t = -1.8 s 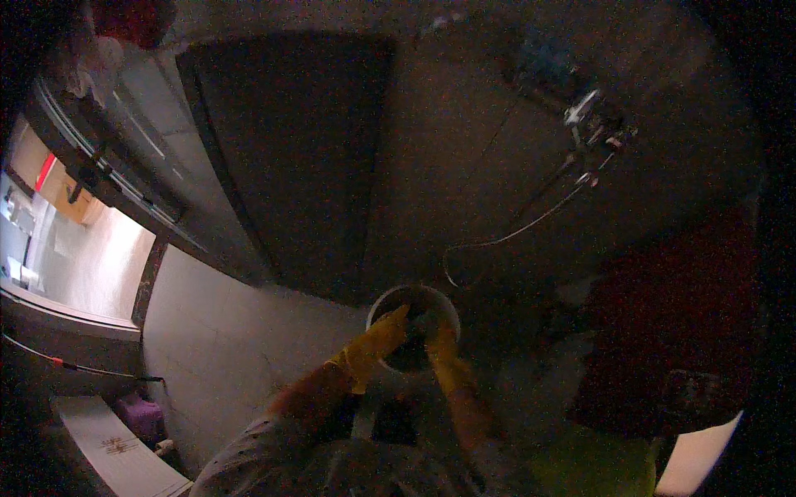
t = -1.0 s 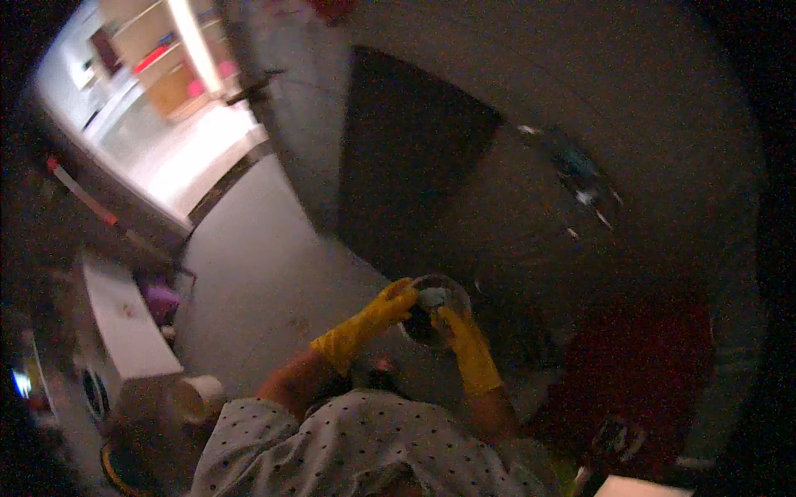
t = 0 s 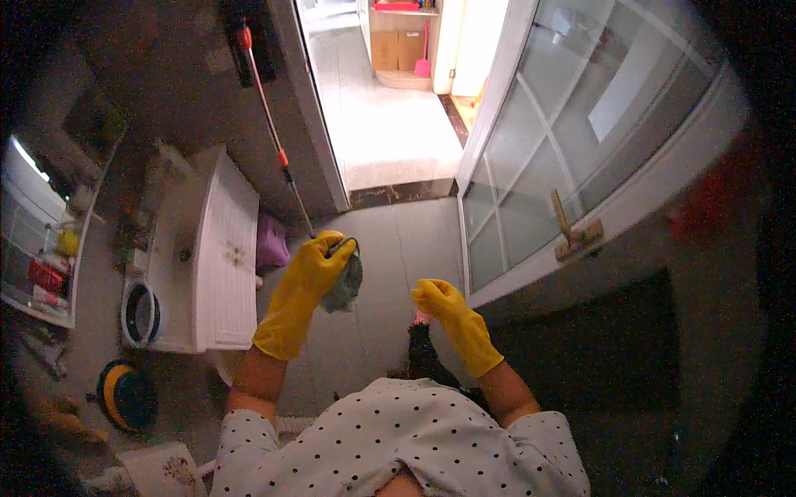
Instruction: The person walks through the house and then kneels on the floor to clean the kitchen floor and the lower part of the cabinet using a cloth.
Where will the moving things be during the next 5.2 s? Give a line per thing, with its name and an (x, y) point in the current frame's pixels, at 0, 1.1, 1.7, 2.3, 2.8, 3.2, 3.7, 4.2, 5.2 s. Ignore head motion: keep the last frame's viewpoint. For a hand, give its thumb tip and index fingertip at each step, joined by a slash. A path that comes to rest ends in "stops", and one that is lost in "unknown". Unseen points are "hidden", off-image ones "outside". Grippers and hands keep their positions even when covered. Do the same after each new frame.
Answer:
light green cleaning cloth: (343, 276) (407, 63) (388, 38) (322, 24) (311, 19) (299, 13) (287, 9) outside outside
left hand: (354, 244)/(347, 242) (395, 71)/(399, 75) (366, 54)/(369, 59) (308, 23)/(312, 22) (297, 9)/(301, 10) (286, 12)/(287, 14) (277, 9)/(278, 10) outside outside
right hand: (424, 282)/(420, 283) (404, 66)/(398, 61) (390, 30)/(378, 27) (341, 16)/(332, 21) (324, 21)/(316, 30) (307, 8)/(303, 13) (295, 6)/(292, 8) outside outside

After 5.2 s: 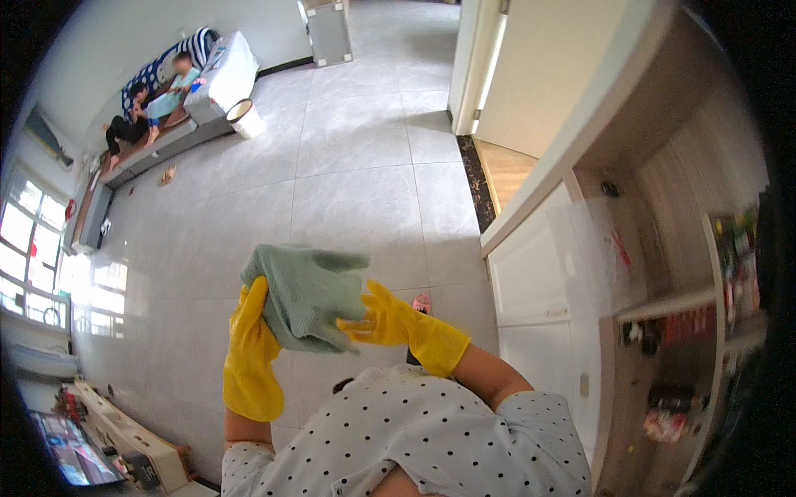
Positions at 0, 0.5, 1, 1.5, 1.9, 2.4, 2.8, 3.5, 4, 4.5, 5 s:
light green cleaning cloth: (305, 296) (328, 164) (349, 73) (364, 41) (366, 13) outside outside outside outside outside outside
left hand: (253, 285)/(267, 269) (280, 170)/(280, 166) (327, 85)/(324, 79) (341, 49)/(340, 45) (345, 23)/(349, 27) outside outside outside outside outside outside
right hand: (375, 280)/(348, 288) (376, 134)/(380, 133) (389, 58)/(387, 57) (389, 35)/(388, 35) outside/(378, 1) outside outside outside outside outside outside

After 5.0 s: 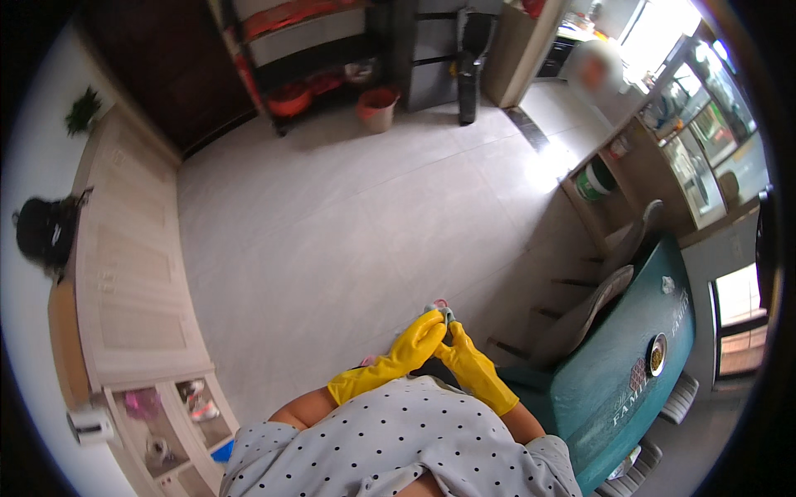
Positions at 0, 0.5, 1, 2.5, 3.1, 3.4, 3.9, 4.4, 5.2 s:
light green cleaning cloth: (440, 314) (501, 205) (504, 109) (582, 70) (608, 93) (610, 91) (608, 80) (623, 91) (605, 70)
left hand: (434, 329)/(439, 315) (457, 168)/(454, 166) (500, 104)/(500, 107) (524, 48)/(531, 53) (539, 59)/(544, 63) (544, 60)/(549, 63) (551, 55)/(555, 58) (559, 56)/(562, 58) (571, 63)/(572, 64)
right hand: (432, 342)/(437, 323) (504, 198)/(495, 203) (528, 105)/(524, 111) (575, 68)/(575, 66) (602, 91)/(603, 89) (604, 89)/(605, 87) (604, 76)/(605, 79) (617, 87)/(618, 90) (602, 69)/(600, 68)

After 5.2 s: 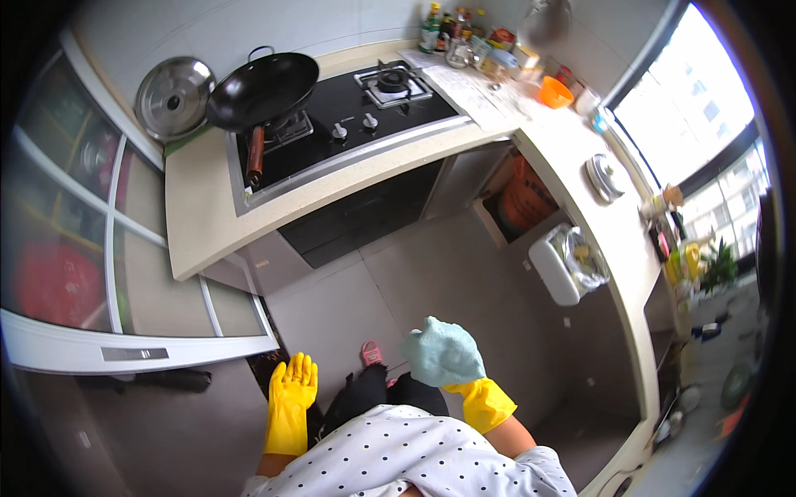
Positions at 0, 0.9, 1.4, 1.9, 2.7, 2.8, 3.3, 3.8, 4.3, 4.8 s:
light green cleaning cloth: (443, 353) (473, 282) (487, 276) (501, 246) (519, 276) (517, 278) (477, 286) (394, 312) (340, 299) (316, 292)
gray-brown cabinet door: (465, 179) (465, 179) (453, 183) (466, 191) (512, 205) (512, 205) (511, 191) stops
left hand: (280, 363)/(290, 358) (399, 255)/(398, 249) (443, 182)/(432, 167) (467, 197)/(462, 201) (549, 217)/(549, 201) (546, 215)/(546, 200) (417, 289)/(406, 284) (349, 380)/(348, 385) (340, 368)/(332, 368) (337, 353)/(319, 355)
right hand: (423, 360)/(422, 342) (458, 301)/(445, 275) (473, 282)/(465, 270) (487, 245)/(484, 234) (511, 270)/(499, 264) (510, 270)/(498, 265) (475, 284)/(460, 281) (400, 330)/(379, 319) (343, 307)/(337, 307) (330, 301)/(320, 292)

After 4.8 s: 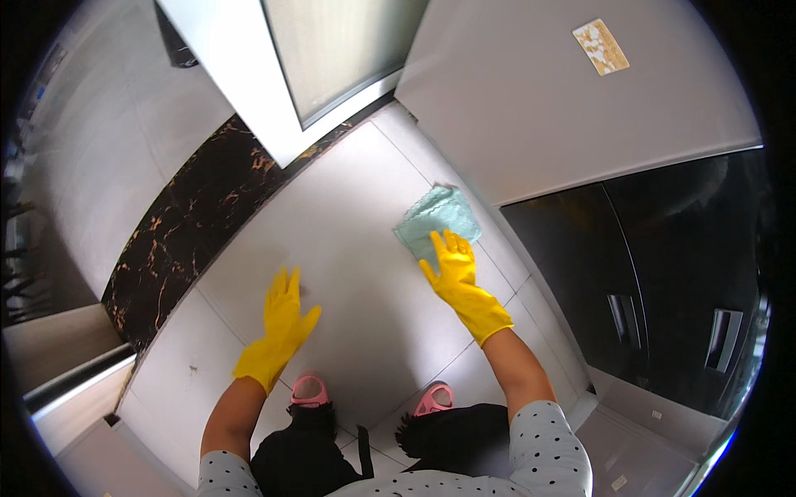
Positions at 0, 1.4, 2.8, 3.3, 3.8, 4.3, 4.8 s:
light green cleaning cloth: (438, 224) (388, 126) (443, 175) (383, 126) (454, 167) (461, 177) (457, 166)
left hand: (318, 307)/(300, 269) (356, 300)/(327, 242) unknown
right hand: (427, 259)/(439, 231) (383, 136)/(393, 120) (438, 180)/(443, 163) (376, 143)/(381, 123) (458, 189)/(456, 173) (461, 191)/(459, 178) (461, 184)/(457, 173)

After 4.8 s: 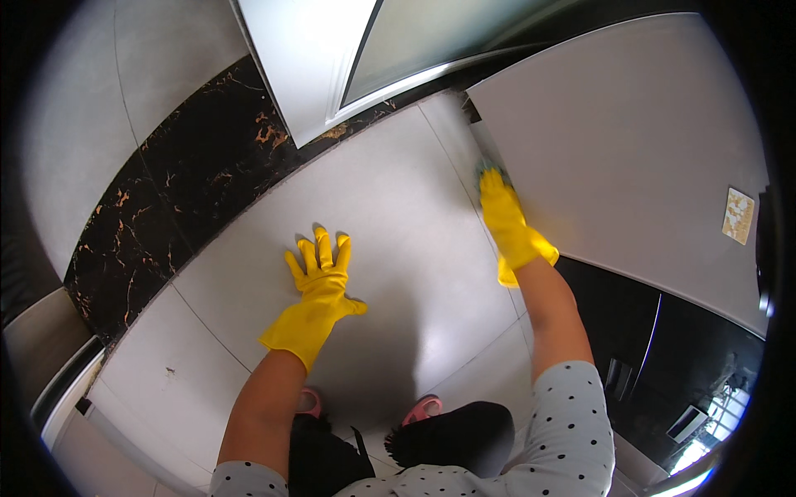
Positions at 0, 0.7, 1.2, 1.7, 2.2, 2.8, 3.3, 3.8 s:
light green cleaning cloth: (490, 175) (488, 178) (494, 182) (541, 308) (530, 278) (522, 290) (381, 173) (498, 225)
right hand: (491, 196)/(488, 182) (494, 202)/(492, 192) (478, 212)/(478, 199) (517, 318)/(524, 306) (510, 300)/(517, 286) (506, 296)/(513, 286) (390, 187)/(381, 168) (498, 235)/(509, 220)

